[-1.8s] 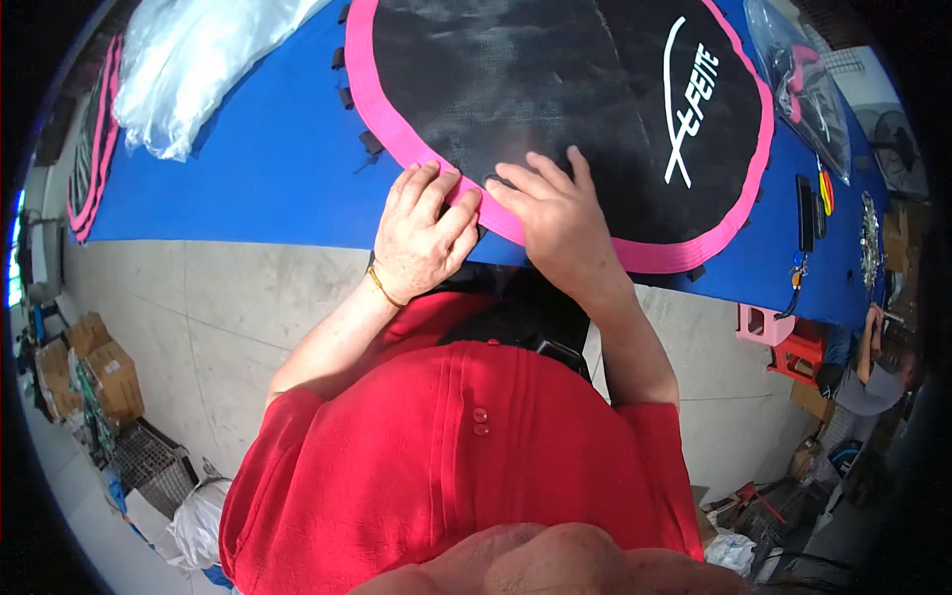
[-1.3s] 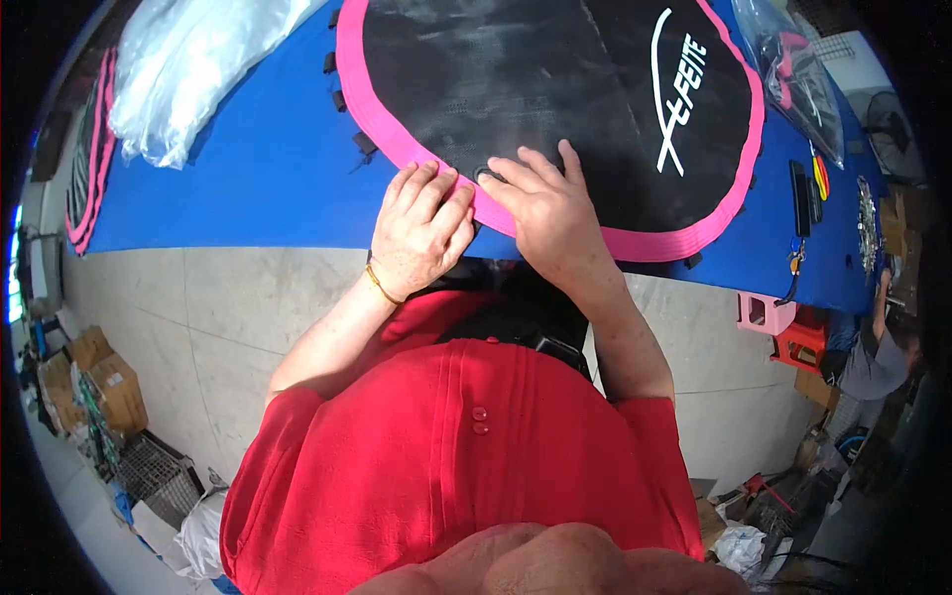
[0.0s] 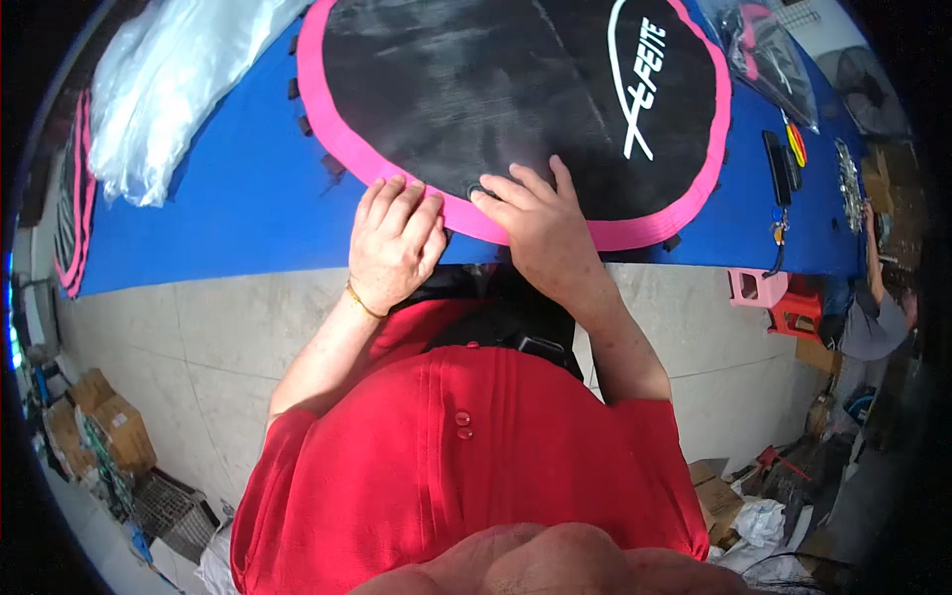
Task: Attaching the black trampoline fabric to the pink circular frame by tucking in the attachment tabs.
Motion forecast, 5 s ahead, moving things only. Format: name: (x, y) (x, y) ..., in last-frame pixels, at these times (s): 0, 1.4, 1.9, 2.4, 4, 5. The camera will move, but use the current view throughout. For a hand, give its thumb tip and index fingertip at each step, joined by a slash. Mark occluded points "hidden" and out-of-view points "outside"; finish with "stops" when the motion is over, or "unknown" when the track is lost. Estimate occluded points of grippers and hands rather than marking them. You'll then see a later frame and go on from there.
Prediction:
round black trampoline mat with pink border: (518, 86) (518, 86) (518, 86) (518, 86) (552, 65) (517, 71)
right hand: (510, 217)/(484, 195) (515, 156)/(488, 122) (427, 173)/(396, 140) (373, 91)/(346, 78) (627, 178)/(609, 145) (548, 86)/(521, 59)

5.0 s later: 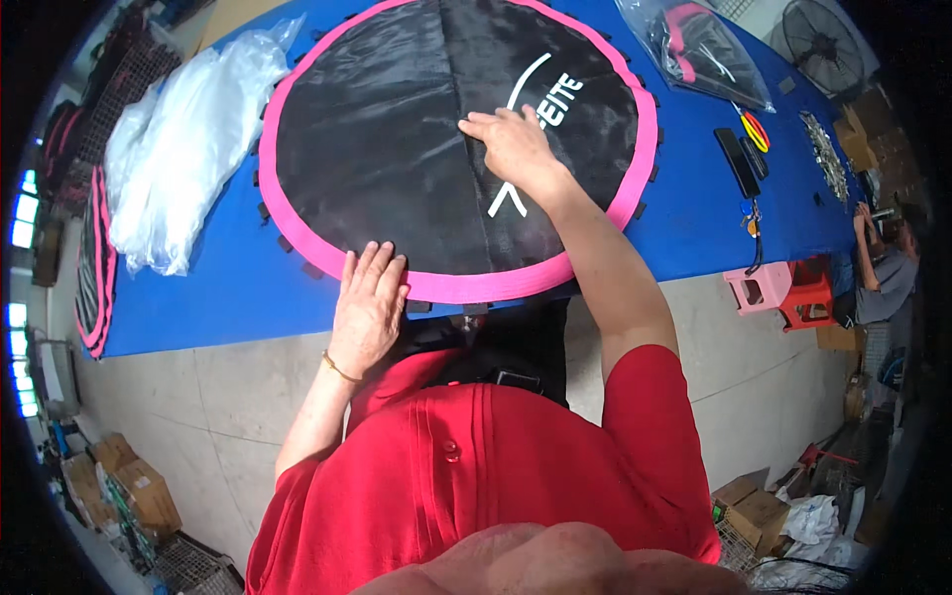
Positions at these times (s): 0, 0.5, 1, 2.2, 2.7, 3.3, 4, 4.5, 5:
small black oval ring: hidden hidden (468, 238) hidden hidden hidden hidden (471, 255) (488, 255)
left hand: (402, 287)/(399, 257) (404, 287)/(401, 256) (440, 285)/(433, 247) (371, 215)/(340, 187) (379, 238)/(355, 207) (364, 270)/(349, 234) (496, 301)/(488, 248) (478, 306)/(472, 257) (491, 306)/(486, 259)
right hand: (489, 144)/(462, 126) (499, 256)/(469, 236) (520, 164)/(508, 139) (580, 114)/(578, 98) (597, 110)/(595, 99) (610, 102)/(610, 130) (609, 100)/(612, 130) (605, 100)/(604, 126) (609, 100)/(603, 122)

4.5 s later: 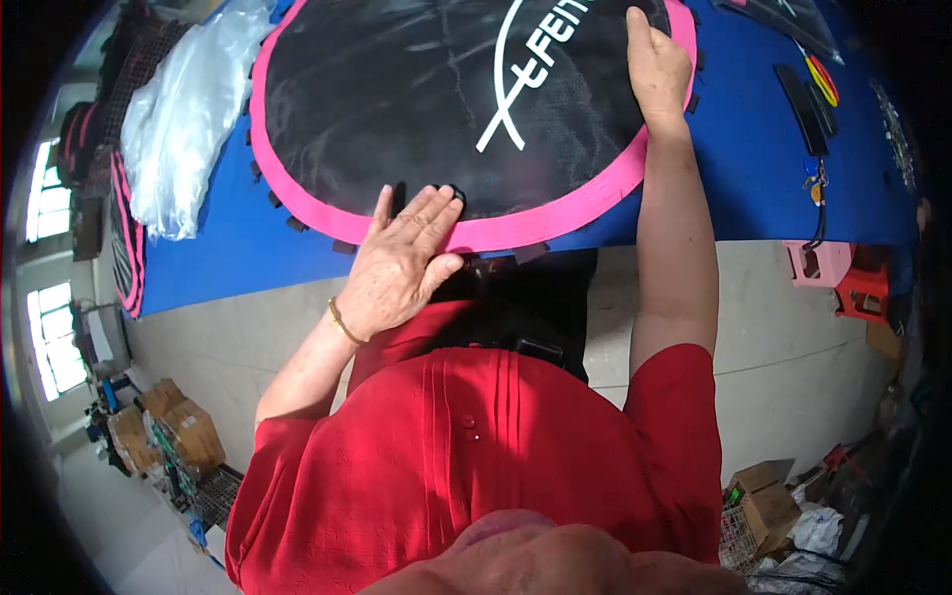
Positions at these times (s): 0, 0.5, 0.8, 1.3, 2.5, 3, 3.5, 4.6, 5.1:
left hand: (462, 259)/(457, 201) (476, 260)/(474, 203) (510, 266)/(509, 204) (340, 189)/(323, 160) (478, 65)/(456, 32) (429, 21)/(407, 5) (360, 44)/(332, 38) (324, 29)/(297, 29) (326, 32)/(300, 31)
right hand: (629, 12)/(634, 45) (633, 11)/(631, 40) (622, 11)/(627, 49) (629, 14)/(635, 57) (621, 15)/(634, 61) (627, 20)/(631, 57) (628, 18)/(633, 59) (598, 36)/(621, 70) (599, 34)/(622, 69)

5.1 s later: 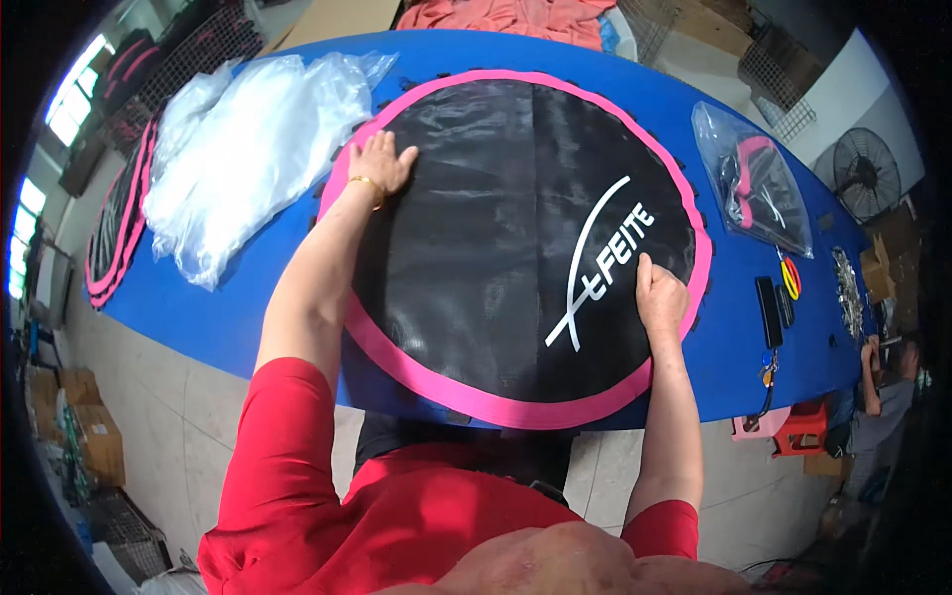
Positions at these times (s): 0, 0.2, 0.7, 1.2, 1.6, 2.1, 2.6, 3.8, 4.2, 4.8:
left hand: (418, 149)/(391, 131) (444, 162)/(417, 138) (464, 177)/(440, 148) (539, 212)/(520, 176) (481, 219)/(456, 179) (425, 207)/(399, 174) (447, 208)/(420, 174) (568, 277)/(561, 231) (543, 223)/(533, 187) (539, 379)/(562, 345)

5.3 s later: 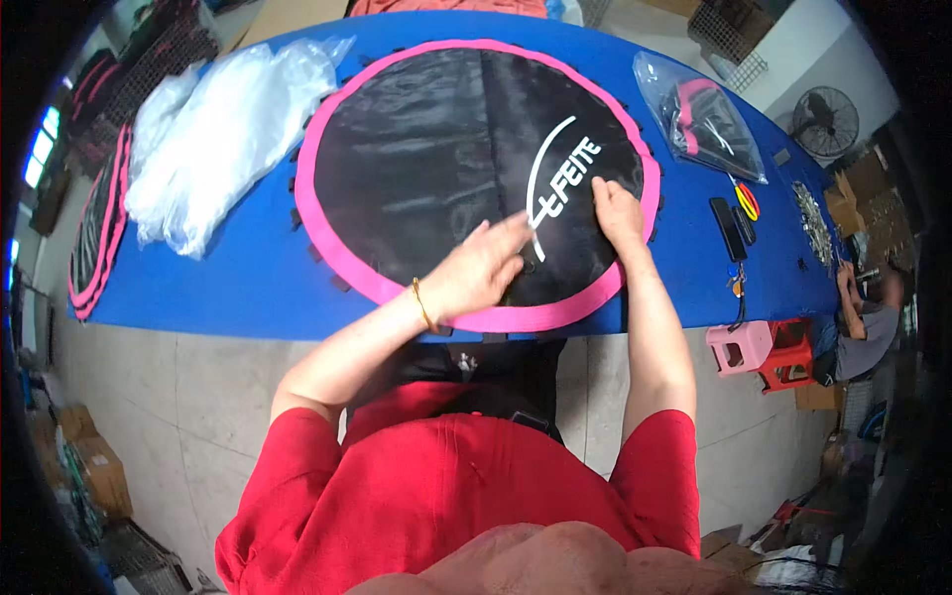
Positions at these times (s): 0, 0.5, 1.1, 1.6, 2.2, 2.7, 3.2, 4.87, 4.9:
small black oval ring: hidden hidden hidden (523, 262) (523, 262) (523, 262) (523, 262) (481, 322) (480, 319)
left hand: (515, 263)/(529, 231) (508, 180)/(559, 184) (498, 215)/(553, 234) (486, 212)/(489, 184) (430, 277)/(423, 247) (380, 278)/(349, 242) (380, 274)/(348, 240) (481, 323)/(471, 275) (479, 320)/(467, 271)
right hand: (593, 181)/(599, 198) (438, 350)/(426, 285) (412, 387)/(394, 315) (377, 372)/(363, 326) (535, 252)/(546, 226) (601, 239)/(620, 221) (601, 243)/(620, 224) (627, 244)/(645, 227) (627, 244)/(645, 228)

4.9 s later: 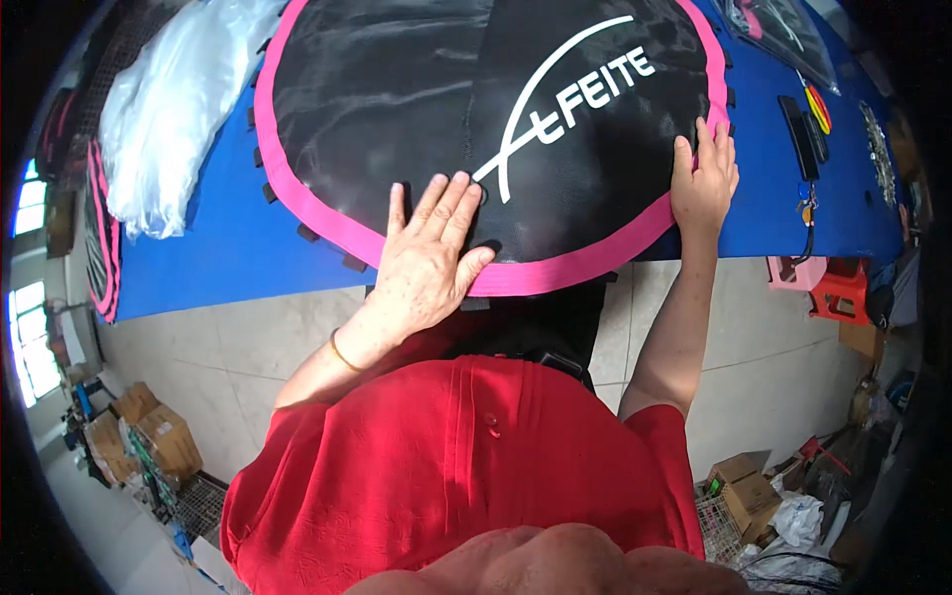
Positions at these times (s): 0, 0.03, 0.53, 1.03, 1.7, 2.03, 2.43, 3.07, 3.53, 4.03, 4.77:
small black oval ring: (488, 248) (487, 246) (477, 237) hidden hidden hidden hidden hidden (451, 219) hidden hidden
left hand: (488, 249)/(472, 188) (486, 246)/(467, 184) (475, 243)/(453, 183) (366, 174)/(337, 139) (409, 216)/(392, 165) (455, 244)/(443, 185) (469, 168)/(471, 123) (433, 116)/(468, 72) (405, 250)/(455, 206) (459, 219)/(463, 177) (469, 291)/(480, 297)

